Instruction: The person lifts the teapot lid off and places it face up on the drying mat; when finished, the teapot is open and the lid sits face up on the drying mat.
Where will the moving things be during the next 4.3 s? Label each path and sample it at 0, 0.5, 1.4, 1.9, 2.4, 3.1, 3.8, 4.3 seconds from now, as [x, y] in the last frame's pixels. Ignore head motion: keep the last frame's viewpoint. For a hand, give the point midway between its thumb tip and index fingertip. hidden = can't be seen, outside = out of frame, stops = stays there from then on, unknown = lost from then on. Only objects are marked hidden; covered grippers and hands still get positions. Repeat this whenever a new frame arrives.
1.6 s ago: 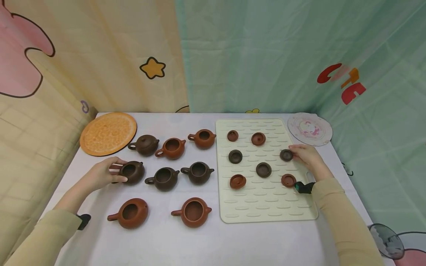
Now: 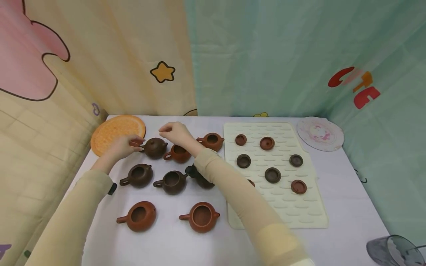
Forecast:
dark brown teapot lid: [154, 144] [154, 144] [152, 144] [151, 143] [163, 129] [256, 117] [293, 133] [292, 138]
right hand: [157, 132] [149, 141] [149, 142] [150, 140] [166, 125] [257, 115] [298, 128] [296, 133]

